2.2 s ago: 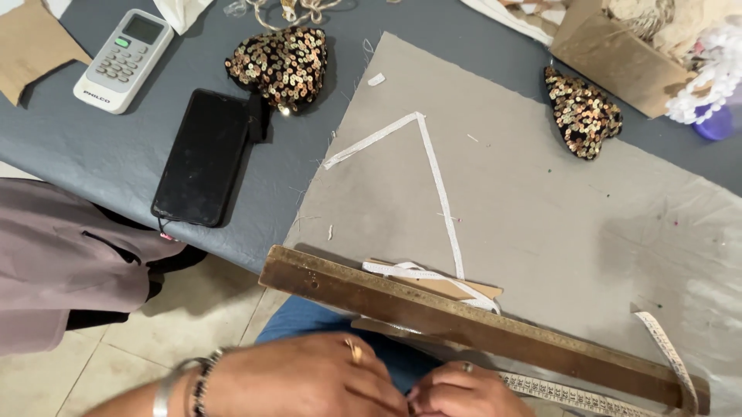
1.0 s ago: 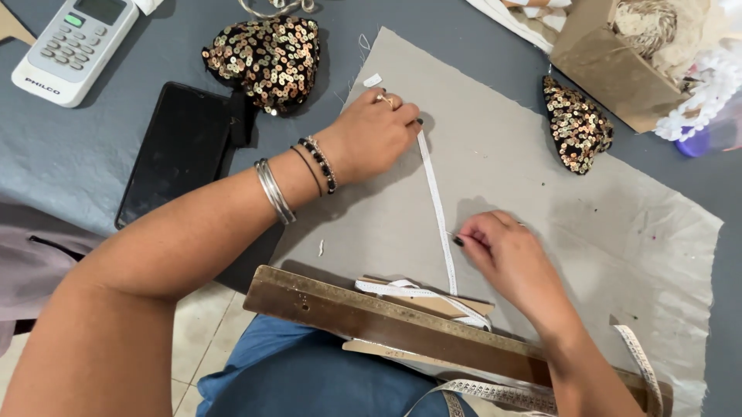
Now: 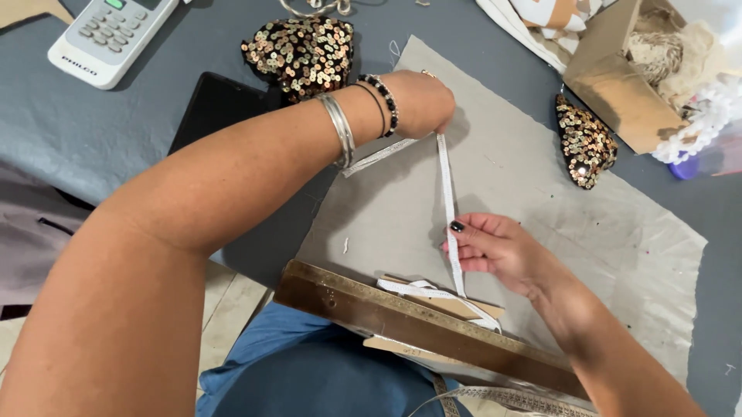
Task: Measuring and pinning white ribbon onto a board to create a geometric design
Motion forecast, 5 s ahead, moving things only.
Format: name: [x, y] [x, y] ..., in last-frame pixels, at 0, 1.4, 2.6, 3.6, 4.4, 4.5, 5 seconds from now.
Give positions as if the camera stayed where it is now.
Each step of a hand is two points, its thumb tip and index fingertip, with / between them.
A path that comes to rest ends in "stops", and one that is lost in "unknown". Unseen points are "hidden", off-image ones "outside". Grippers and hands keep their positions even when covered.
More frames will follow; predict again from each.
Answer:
white ribbon: [449, 203] [441, 198] [440, 203] [440, 191] [432, 199] [434, 203] [450, 203]
left hand: [420, 116]/[437, 135] [425, 117]/[428, 125] [422, 112]/[428, 130] [425, 270]/[437, 238] [426, 319]/[431, 264] [427, 311]/[429, 264] outside
right hand: [454, 234]/[446, 232] [447, 244]/[442, 215] [453, 268]/[440, 256] [473, 172]/[450, 149] [452, 151]/[428, 136] [449, 156]/[431, 134] outside

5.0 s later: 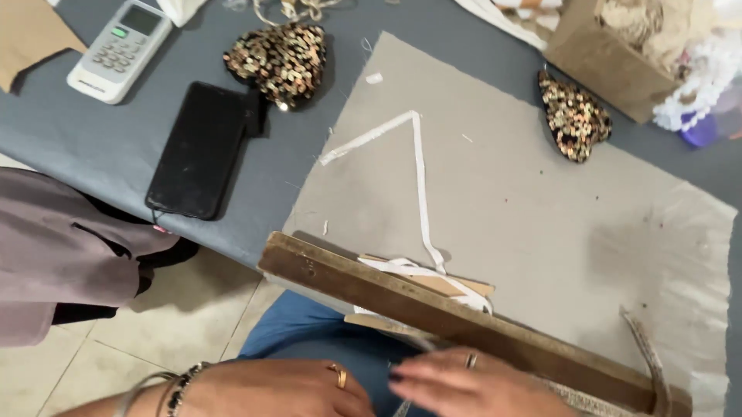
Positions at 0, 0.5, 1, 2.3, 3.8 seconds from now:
white measuring tape: [586, 402] [586, 402] [574, 394] [435, 210] [417, 234]
left hand: outside [333, 293]/[362, 249] [303, 286]/[326, 242] [399, 122]/[396, 130] [428, 186]/[407, 147]
right hand: [435, 415]/[398, 387] [555, 384]/[567, 338] [651, 367]/[660, 353] [431, 175]/[446, 168] [444, 247]/[422, 225]

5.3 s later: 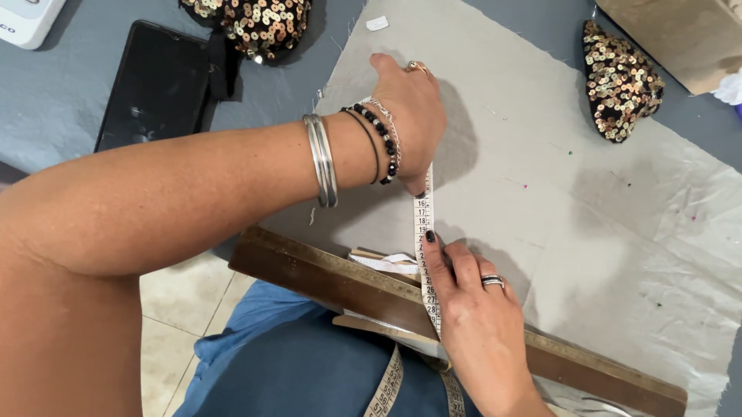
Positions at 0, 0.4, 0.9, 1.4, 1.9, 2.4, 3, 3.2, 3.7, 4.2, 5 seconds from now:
white ribbon: hidden [430, 184] hidden hidden hidden hidden hidden hidden hidden hidden [429, 152]
white measuring tape: [427, 249] [424, 253] [418, 251] [420, 254] [419, 251] [422, 252] [422, 251] [422, 250] [421, 248] [419, 248] [403, 259]
red-headed sewing pin: [519, 184] [515, 184] [509, 183] [503, 187] [521, 239] [448, 207] [440, 204] [438, 204] [440, 202] hidden hidden
left hand: [424, 196]/[418, 112] [419, 197]/[424, 116] [413, 198]/[426, 121] [418, 201]/[425, 116] [417, 203]/[420, 109] [417, 201]/[426, 114] [418, 201]/[426, 114] [418, 201]/[427, 115] [425, 203]/[426, 114] [419, 195]/[425, 113] [404, 206]/[414, 199]
right hand: [453, 294]/[431, 238] [522, 209]/[509, 190] [527, 189]/[522, 191] [516, 193]/[506, 193] [534, 247]/[525, 245] [460, 219]/[452, 212] [453, 213]/[445, 204] [452, 212]/[443, 204] [459, 213]/[449, 199] [475, 220]/[447, 203] [460, 213]/[451, 210]

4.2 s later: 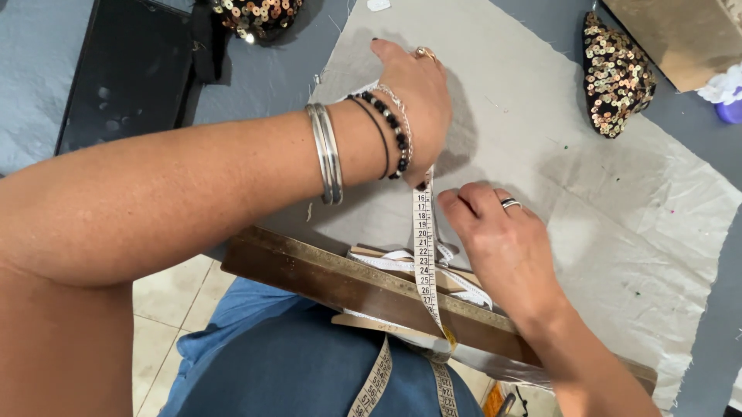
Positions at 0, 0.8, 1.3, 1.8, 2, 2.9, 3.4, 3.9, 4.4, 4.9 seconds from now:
white measuring tape: [423, 246] [411, 258] [388, 259] [389, 258] [389, 258] [389, 258] [389, 258] [389, 258] [389, 258] [392, 264]
left hand: [421, 189]/[427, 102] [408, 201]/[419, 195] [404, 212]/[425, 194] [404, 215]/[419, 194] [401, 215]/[423, 195] [396, 234]/[429, 196] [397, 235]/[429, 197] [398, 235]/[429, 203] [397, 227]/[424, 202] [400, 227]/[429, 197]
right hand: [478, 216]/[451, 198] [465, 208]/[454, 205] [458, 206]/[456, 205] [456, 205]/[453, 198] [456, 204]/[453, 197] [456, 201]/[450, 194] [453, 201]/[447, 193] [454, 200]/[448, 196] [448, 206]/[449, 199] [453, 202]/[455, 199]

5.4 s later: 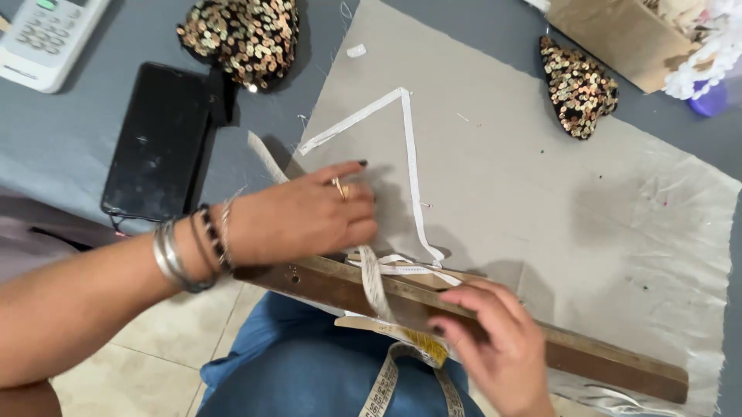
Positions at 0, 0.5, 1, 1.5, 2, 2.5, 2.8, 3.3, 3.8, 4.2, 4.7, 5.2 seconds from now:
white measuring tape: [372, 278] [364, 376] [392, 343] [389, 336] [381, 332] [353, 289] [389, 323] [351, 331] [344, 338] [345, 338] [345, 336] [408, 323]
left hand: [344, 238]/[358, 242] [347, 388]/[339, 370] [278, 326]/[297, 314] [269, 313]/[282, 302] [257, 278]/[270, 266] [304, 135]/[307, 140] [276, 195]/[285, 193] [257, 213]/[264, 208] [248, 230]/[256, 227] [251, 232]/[257, 230] [252, 230]/[257, 230] [262, 247]/[270, 250]
right hand: [432, 327]/[444, 291] [400, 371]/[374, 332] [446, 354]/[438, 341] [455, 351]/[445, 338] [439, 354]/[427, 339] [384, 352]/[357, 327] [431, 387]/[419, 365] [389, 402]/[380, 374] [377, 405]/[373, 384] [373, 407]/[371, 383] [377, 404]/[373, 381] [474, 364]/[467, 346]

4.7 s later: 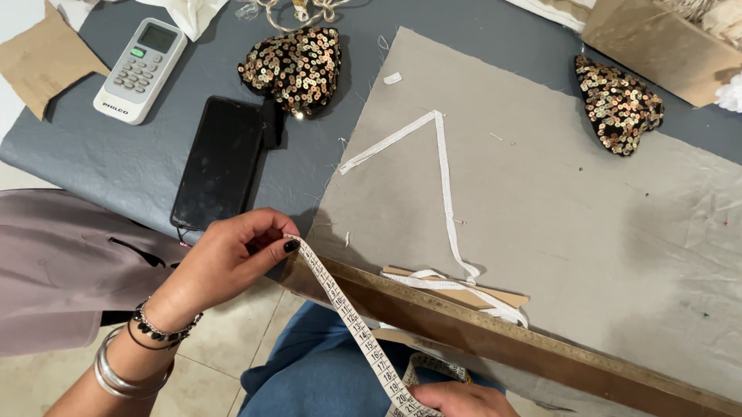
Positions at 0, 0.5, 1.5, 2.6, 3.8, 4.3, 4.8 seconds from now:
white measuring tape: [373, 350] [436, 340] [432, 224] [433, 226] [426, 222] [423, 220] [426, 229]
left hand: [290, 243]/[295, 244] [299, 259]/[306, 262] [331, 191]/[322, 198] [327, 193]/[316, 200] [324, 185]/[311, 196] stops
right hand: outside/[400, 399] [504, 388]/[496, 369] [501, 251]/[499, 245] [503, 254]/[502, 247] [496, 250]/[496, 244] [494, 252]/[496, 247] [494, 264]/[496, 257]

